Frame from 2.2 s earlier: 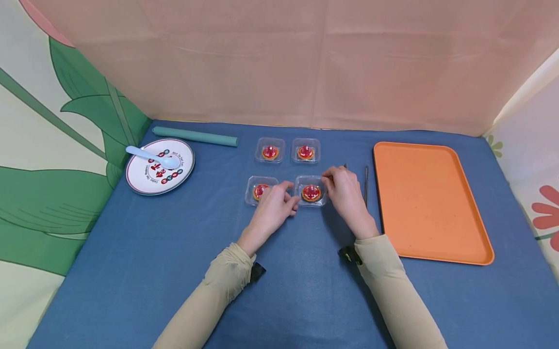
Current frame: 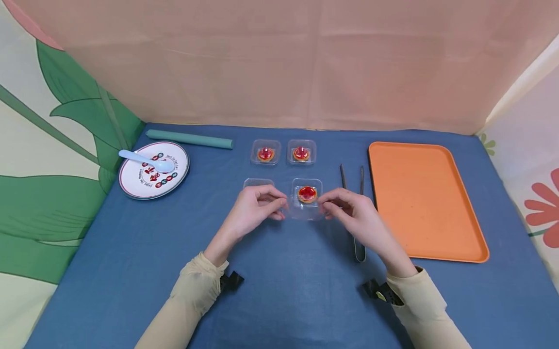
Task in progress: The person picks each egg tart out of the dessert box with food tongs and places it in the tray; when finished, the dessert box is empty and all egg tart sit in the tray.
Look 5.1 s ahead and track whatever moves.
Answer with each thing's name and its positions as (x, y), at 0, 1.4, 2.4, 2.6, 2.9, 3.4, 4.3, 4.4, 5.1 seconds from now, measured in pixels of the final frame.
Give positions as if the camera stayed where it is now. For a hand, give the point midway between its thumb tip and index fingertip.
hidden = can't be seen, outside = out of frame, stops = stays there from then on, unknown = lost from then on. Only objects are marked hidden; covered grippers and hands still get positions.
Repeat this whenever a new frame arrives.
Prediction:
clear plastic dessert box lid: (305, 205) (308, 237) stops
left hand: (284, 202) (292, 226) (243, 191) (235, 189) (234, 188) (238, 191) stops
right hand: (317, 206) (316, 225) (316, 214) (311, 207) (297, 192) (271, 179) (265, 180) (266, 182) (268, 185)

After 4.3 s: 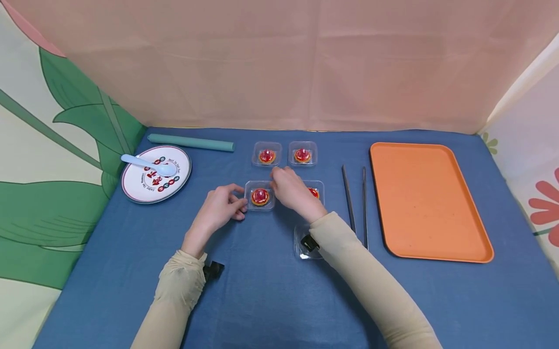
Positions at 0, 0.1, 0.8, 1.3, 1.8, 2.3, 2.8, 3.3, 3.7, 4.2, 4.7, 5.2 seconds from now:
left hand: (242, 196) (242, 196) (242, 197) (243, 197) (242, 196) (242, 196) (242, 195) (240, 197) (241, 198) (242, 201) (243, 205) (241, 209)
right hand: (267, 182) (267, 184) (270, 188) (269, 186) (270, 183) (269, 175) (270, 178) (270, 180) (268, 178) (268, 179) (268, 187) (270, 196)

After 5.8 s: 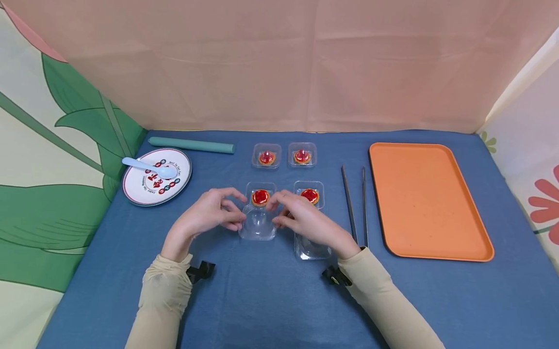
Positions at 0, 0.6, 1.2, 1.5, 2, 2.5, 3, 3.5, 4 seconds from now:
left hand: (242, 211) (247, 221) (245, 223) (245, 223) (242, 221) (232, 193) (250, 166) (266, 158) (280, 157)
right hand: (266, 217) (267, 221) (265, 224) (265, 223) (265, 221) (268, 211) (279, 189) (299, 160) (311, 143)

